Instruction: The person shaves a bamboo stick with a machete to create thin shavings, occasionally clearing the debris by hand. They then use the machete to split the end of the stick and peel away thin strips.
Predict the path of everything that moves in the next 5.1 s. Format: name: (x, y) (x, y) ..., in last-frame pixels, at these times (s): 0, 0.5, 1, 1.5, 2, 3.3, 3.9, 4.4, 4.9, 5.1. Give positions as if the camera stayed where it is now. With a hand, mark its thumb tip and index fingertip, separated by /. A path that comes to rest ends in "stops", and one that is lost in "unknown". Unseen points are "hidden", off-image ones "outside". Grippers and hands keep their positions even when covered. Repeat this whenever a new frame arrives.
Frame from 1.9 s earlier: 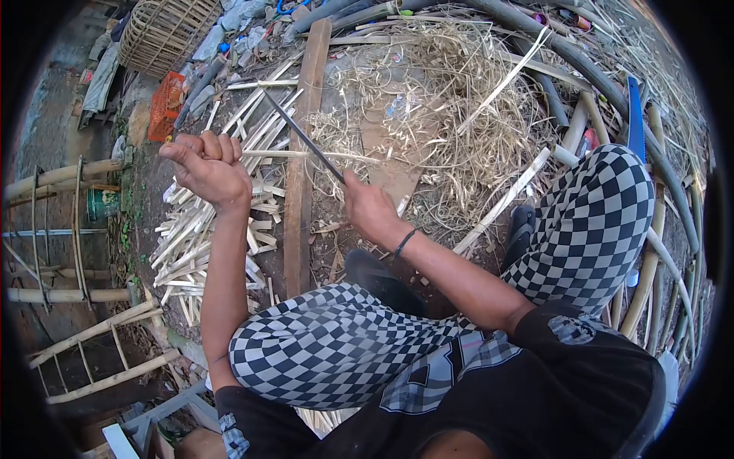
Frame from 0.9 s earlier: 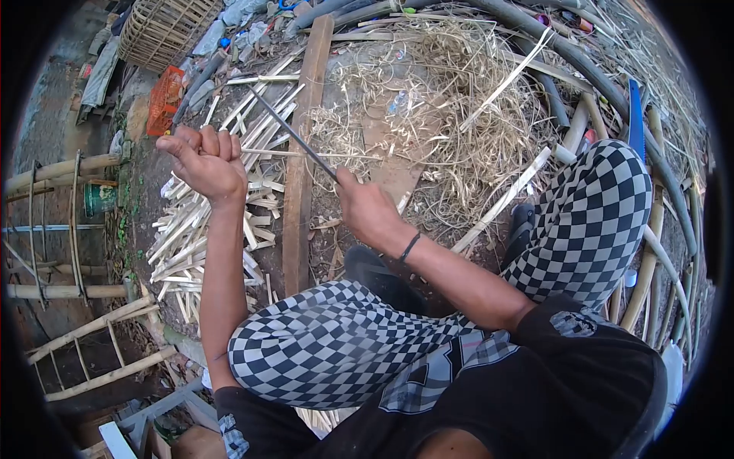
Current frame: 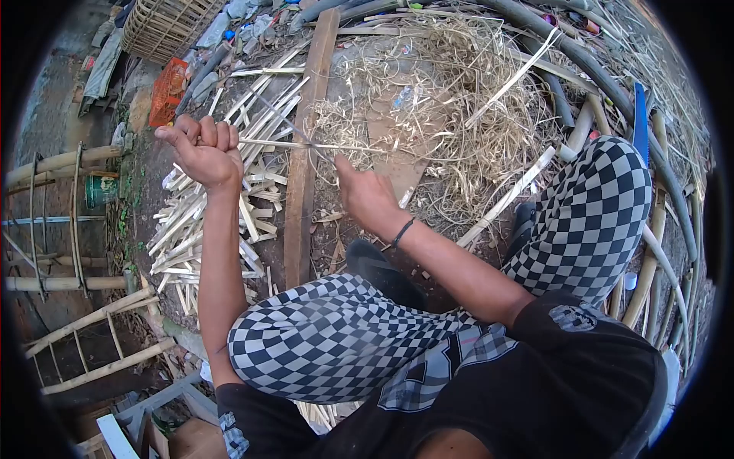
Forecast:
machete: (304, 137) (341, 136) (353, 138) (354, 142) (313, 125) (355, 149) (305, 121) (296, 124) (332, 125) (388, 142)
thin bamboo stick: (287, 145) (282, 148) (287, 145) (292, 138) (298, 134) (310, 134) (302, 128) (299, 136) stops
left hand: (151, 127)/(193, 137) (150, 137)/(190, 145) (153, 131)/(193, 141) (155, 119)/(196, 129) (166, 111)/(210, 124) (179, 115)/(225, 126) (154, 119)/(203, 127) (156, 125)/(199, 136) stops
right hand: (353, 179)/(347, 167) (376, 175)/(369, 159) (384, 176)/(377, 163) (388, 182)/(381, 165) (360, 174)/(362, 167) (375, 193)/(373, 179) (349, 180)/(352, 170) (346, 177)/(341, 162) (377, 179)/(370, 162) (408, 175)/(406, 164)

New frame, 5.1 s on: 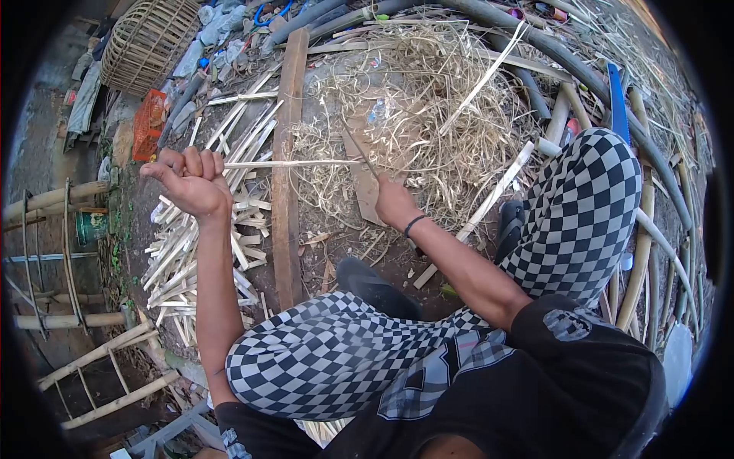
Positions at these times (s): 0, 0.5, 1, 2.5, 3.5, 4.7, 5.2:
machete: (365, 157) (367, 158) (366, 158) (345, 155) (328, 153) (371, 171) (373, 178)
thin bamboo stick: (273, 164) (277, 164) (279, 170) hidden (288, 161) (261, 157) (266, 156)
right hand: (388, 188)/(385, 177) (390, 194)/(387, 181) (388, 192)/(385, 177) (366, 192)/(360, 178) (362, 190)/(362, 184) (400, 201)/(397, 191) (405, 208)/(406, 193)

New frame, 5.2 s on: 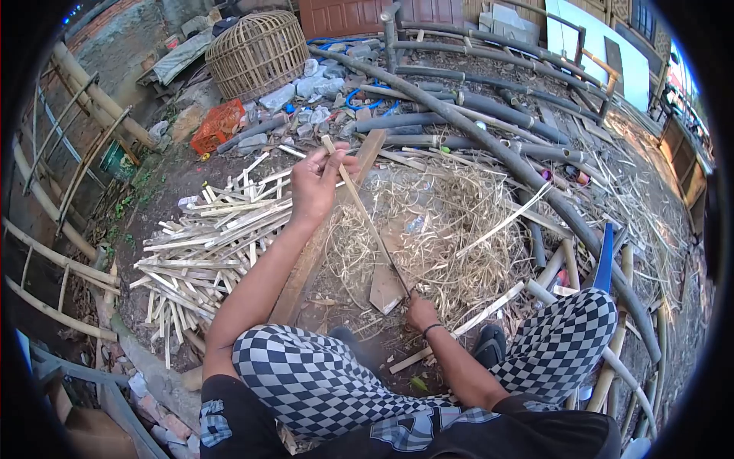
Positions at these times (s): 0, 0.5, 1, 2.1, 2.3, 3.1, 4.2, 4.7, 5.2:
machete: (396, 271) (417, 284) stops
thin bamboo stick: (364, 211) (394, 152) (409, 155) (454, 128) (455, 129) (456, 168) (435, 170) (458, 158) (444, 169)
left hand: (341, 146)/(346, 144) (371, 65)/(367, 64) (355, 75)/(351, 63) (353, 197)/(348, 209) (353, 190)/(342, 206) (423, 211)/(422, 168) (443, 159)/(436, 149) (417, 92)/(403, 95) (414, 109)/(401, 89)
right hand: (409, 304)/(413, 294) (389, 152)/(388, 148) (406, 161)/(407, 166) (509, 84)/(496, 88) (507, 92)/(495, 95) (477, 90)/(470, 98) (446, 95)/(440, 110) (444, 101)/(443, 112) (443, 101)/(434, 116)

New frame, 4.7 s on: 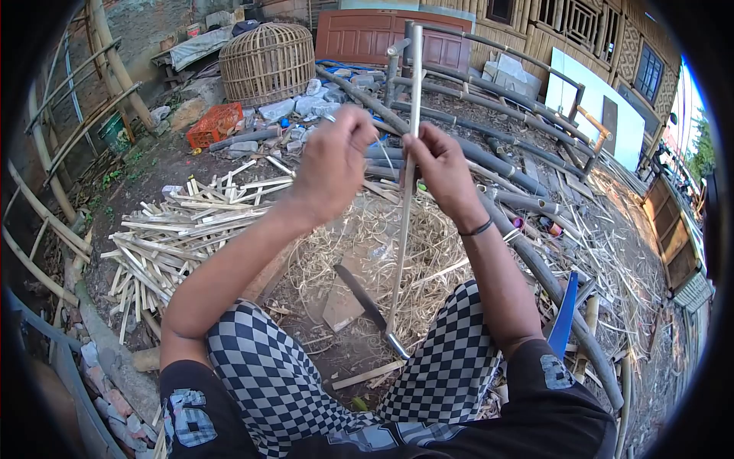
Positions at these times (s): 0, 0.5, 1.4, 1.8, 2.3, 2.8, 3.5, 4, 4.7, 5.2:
thin bamboo stick: (408, 187) (392, 194) (382, 184) (372, 188) (391, 180) (433, 168) (420, 177) stops
left hand: (374, 123)/(364, 125) (372, 138)/(366, 120) (361, 118)/(352, 96) (353, 113)/(350, 109) (328, 103)/(327, 104) unknown
right hand: (403, 135)/(401, 145) (400, 134)/(392, 147) (376, 165)/(372, 175) (364, 178)/(370, 191) (382, 165)/(388, 175) (430, 144)/(434, 157) (416, 150)/(417, 156) (415, 151)/(415, 159) stops

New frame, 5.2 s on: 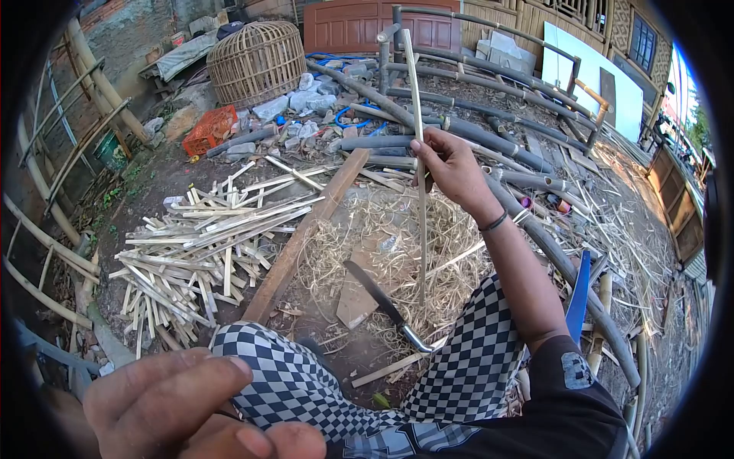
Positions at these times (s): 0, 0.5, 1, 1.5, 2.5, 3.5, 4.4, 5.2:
thin bamboo stick: (421, 165) (421, 165) (419, 168) (419, 167) (419, 167) (409, 169) (411, 168) (423, 150)
left hand: (263, 415)/outside (269, 410)/(200, 419) (356, 428)/outside (307, 419)/outside (188, 413)/(170, 376) (328, 161)/(335, 120) unknown
right hand: (413, 141)/(412, 145) (415, 142)/(414, 146) (413, 143)/(412, 149) (413, 142)/(413, 150) (411, 142)/(412, 151) (402, 148)/(408, 159) (406, 145)/(415, 160) (419, 133)/(410, 140)

